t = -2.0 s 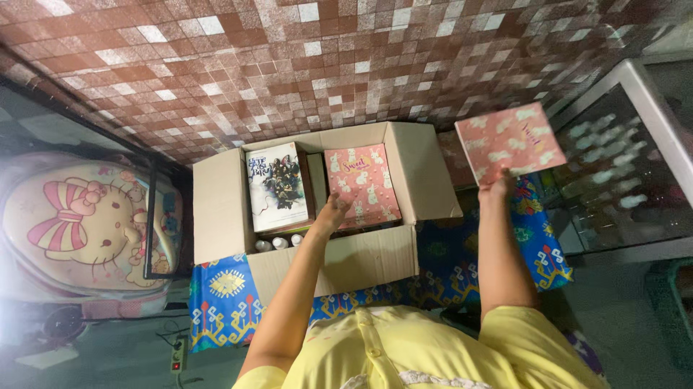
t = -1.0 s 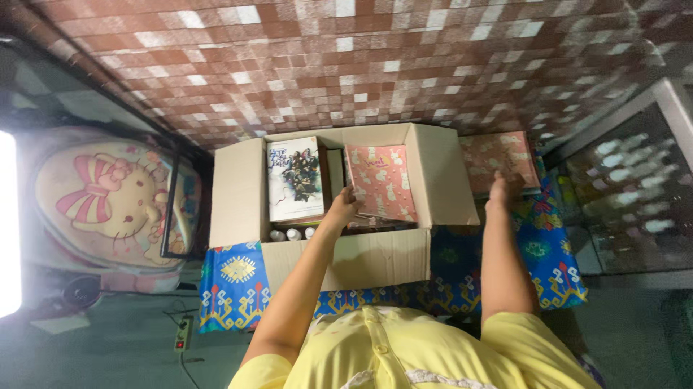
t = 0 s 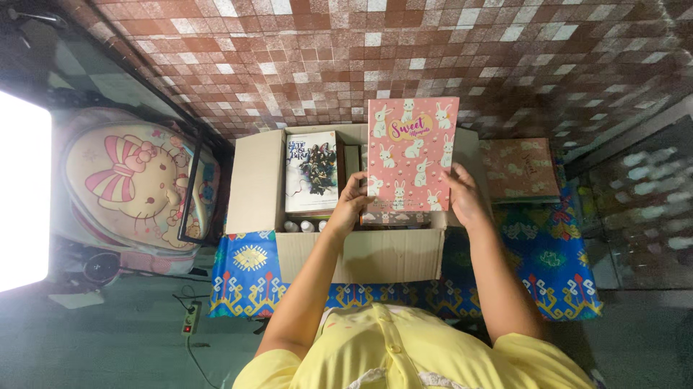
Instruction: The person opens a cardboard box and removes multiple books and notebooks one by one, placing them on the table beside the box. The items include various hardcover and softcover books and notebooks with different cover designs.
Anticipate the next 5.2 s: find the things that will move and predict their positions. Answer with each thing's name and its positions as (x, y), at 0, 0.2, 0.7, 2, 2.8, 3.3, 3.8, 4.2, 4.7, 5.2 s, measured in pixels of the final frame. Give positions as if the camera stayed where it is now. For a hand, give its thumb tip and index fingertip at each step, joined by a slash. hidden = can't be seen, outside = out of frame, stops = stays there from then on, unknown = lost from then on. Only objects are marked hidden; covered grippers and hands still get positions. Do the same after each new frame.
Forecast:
pink bunny notebook: (410, 155) (431, 156) (552, 163) (523, 169) (523, 169) (523, 169) hidden hidden hidden hidden
grey bunny and cloud notebook: (394, 218) (394, 218) (394, 218) (400, 178) (405, 152) (486, 128) (532, 170) (526, 169) stops
grey bunny and cloud notebook: hidden hidden hidden (402, 208) (402, 208) (402, 208) (402, 208) (402, 208) (404, 185) (402, 159)
left hand: (375, 196)/(374, 171) (379, 196)/(384, 177) (391, 193)/(375, 182) (375, 189)/(375, 171) (369, 189)/(368, 166) (379, 189)/(382, 179) (394, 197)/(378, 184) (389, 197)/(371, 181) (382, 190)/(378, 175) (375, 189)/(373, 163)
right hand: (440, 168)/(435, 158) (456, 166)/(456, 156) (547, 166)/(545, 155) (526, 143)/(524, 162) (439, 157)/(433, 151) (500, 152)/(501, 144) (531, 168)/(528, 166) (511, 186)/(513, 191) (514, 154)/(514, 152) (454, 148)/(451, 143)

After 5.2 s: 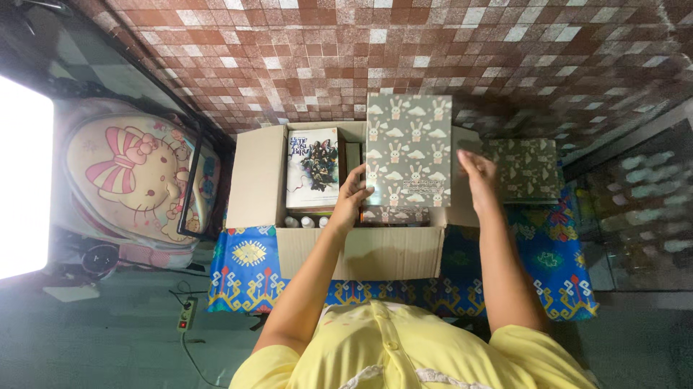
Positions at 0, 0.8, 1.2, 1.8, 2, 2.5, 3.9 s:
grey bunny and cloud notebook: (408, 150) (475, 146) (564, 167) (529, 168) (516, 170) stops
grey bunny and cloud notebook: (394, 215) (394, 215) (394, 215) (410, 181) (408, 178) (402, 156) (569, 158)
left hand: (375, 187)/(373, 160) (383, 184)/(383, 173) (396, 186)/(382, 182) (388, 190)/(383, 175) (384, 190)/(381, 176) (369, 184)/(370, 164) (394, 195)/(379, 180)
right hand: (455, 147)/(451, 142) (481, 166)/(484, 153) (552, 171)/(546, 161) (518, 182)/(521, 184) (524, 179)/(526, 186) (468, 144)/(466, 141) (563, 166)/(559, 151)

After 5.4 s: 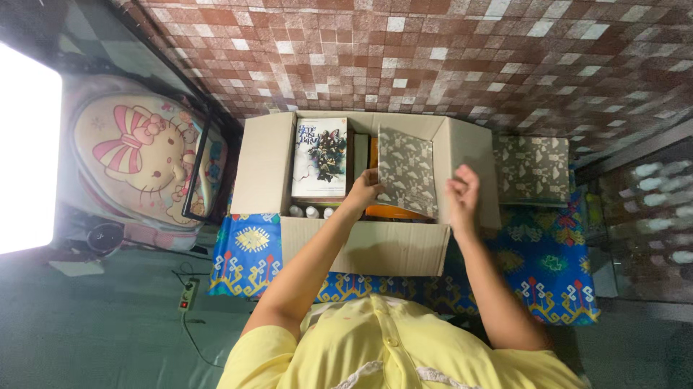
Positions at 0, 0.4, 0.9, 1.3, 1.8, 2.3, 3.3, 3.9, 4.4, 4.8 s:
grey bunny and cloud notebook: (407, 172) (408, 149) (422, 168) (550, 148) (545, 168) (534, 171) (534, 171) (534, 171) hidden hidden
orange illustrated notebook: (392, 211) (392, 211) (392, 211) (392, 211) (392, 211) (404, 181) (407, 161) (452, 159) (555, 171) (539, 167)
left hand: (391, 177)/(388, 163) (378, 179)/(380, 161) (377, 186)/(390, 171) (396, 181)/(392, 181) (402, 185)/(390, 186) (398, 184)/(382, 169) (379, 181)/(384, 164) (384, 189)/(394, 170) stops
right hand: (446, 175)/(465, 154) (440, 177)/(461, 153) (439, 189)/(448, 172) (536, 175)/(565, 172) (534, 162)/(537, 169) (517, 166)/(512, 169) (459, 162)/(479, 140) (474, 176)/(479, 158) (552, 177)/(550, 162) (526, 163)/(539, 154)

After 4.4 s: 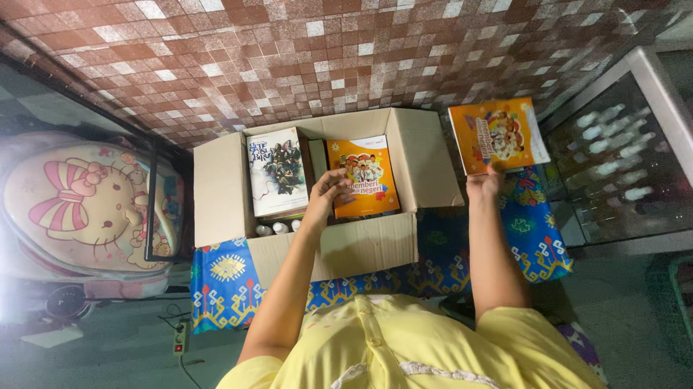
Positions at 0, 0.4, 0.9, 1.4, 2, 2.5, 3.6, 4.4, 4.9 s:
orange illustrated notebook: (498, 135) (484, 134) (481, 136) (478, 137) (478, 137) (478, 137) hidden hidden hidden
orange illustrated notebook: (363, 176) (363, 176) (363, 176) (337, 171) (337, 173) (354, 148) (481, 131) (485, 142) (485, 142)
left hand: (345, 180)/(349, 165) (348, 180)/(354, 168) (372, 183)/(357, 170) (367, 183)/(345, 180) (359, 179)/(356, 167) (341, 187)/(342, 160) (337, 172)/(342, 162) (299, 162)/(311, 156) (287, 166)/(300, 156)
right hand: (498, 141)/(493, 128) (472, 133)/(483, 122) (467, 140)/(476, 142) (480, 123)/(508, 108) (418, 131)/(430, 108) (404, 150)/(422, 133) (481, 137)/(483, 130) (327, 145)/(344, 111) (292, 178)/(326, 136)

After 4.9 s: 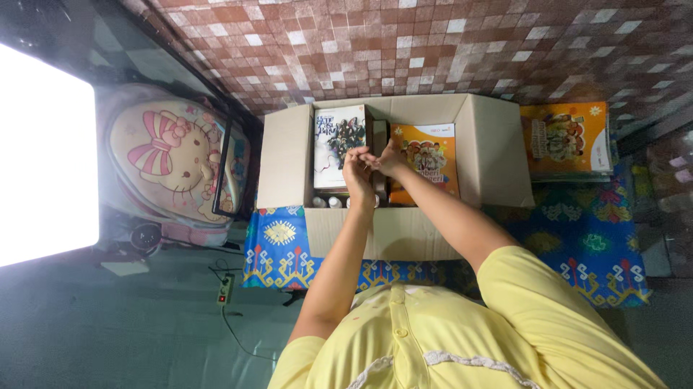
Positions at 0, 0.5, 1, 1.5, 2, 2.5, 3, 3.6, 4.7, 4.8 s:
orange illustrated notebook: (423, 163) (423, 163) (423, 163) (423, 163) (423, 163) (424, 162) (425, 143) (630, 121) (594, 136) (594, 136)
small yellow printed box: (379, 144) (388, 146) (579, 143) (609, 235) (622, 225) stops
colorful batik notebook: hidden hidden hidden hidden hidden hidden (446, 185) (446, 185) (442, 163) (441, 162)
left hand: (351, 145)/(365, 136) (360, 142)/(367, 137) (366, 152)/(369, 148) (363, 156)/(368, 149) (399, 152)/(402, 141) (414, 146)/(412, 148) (396, 139)/(398, 124) (424, 157)/(403, 149) (415, 157)/(407, 139) (413, 159)/(404, 141)
right hand: (352, 158)/(392, 120) (369, 156)/(391, 103) (537, 164)/(596, 139) (581, 232)/(619, 247) (592, 187)/(658, 196) (412, 148)/(422, 122) (429, 131)/(460, 88) (640, 117)/(645, 108) (507, 128)/(518, 106) (506, 129)/(516, 109)

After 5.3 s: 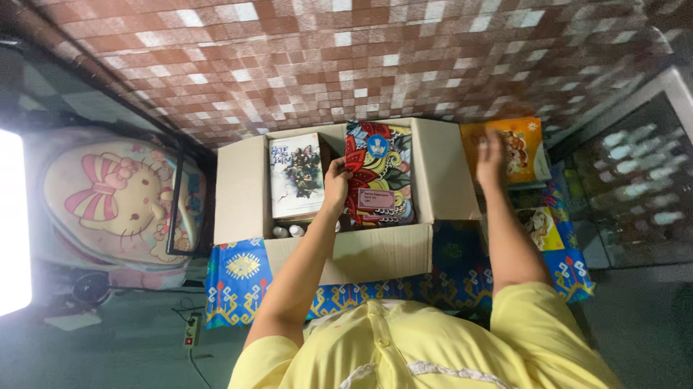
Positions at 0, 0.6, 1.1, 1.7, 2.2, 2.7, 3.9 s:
colorful batik notebook: (379, 173) (370, 146) (493, 119) (514, 148) (507, 152) (489, 154) (489, 154)
colorful batik notebook: hidden (377, 196) (377, 196) (377, 196) (380, 187) (379, 179) (542, 135)
left hand: (353, 167)/(354, 148) (350, 161)/(347, 136) (371, 163)/(361, 158) (371, 179)/(378, 186) (371, 174)/(375, 176) (367, 174)/(368, 159) (386, 187)/(356, 180)
right hand: (480, 122)/(491, 101) (402, 146)/(414, 128) (498, 136)/(509, 124) (498, 148)/(512, 151) (510, 146)/(547, 158) (415, 145)/(438, 113) (554, 140)/(550, 132)

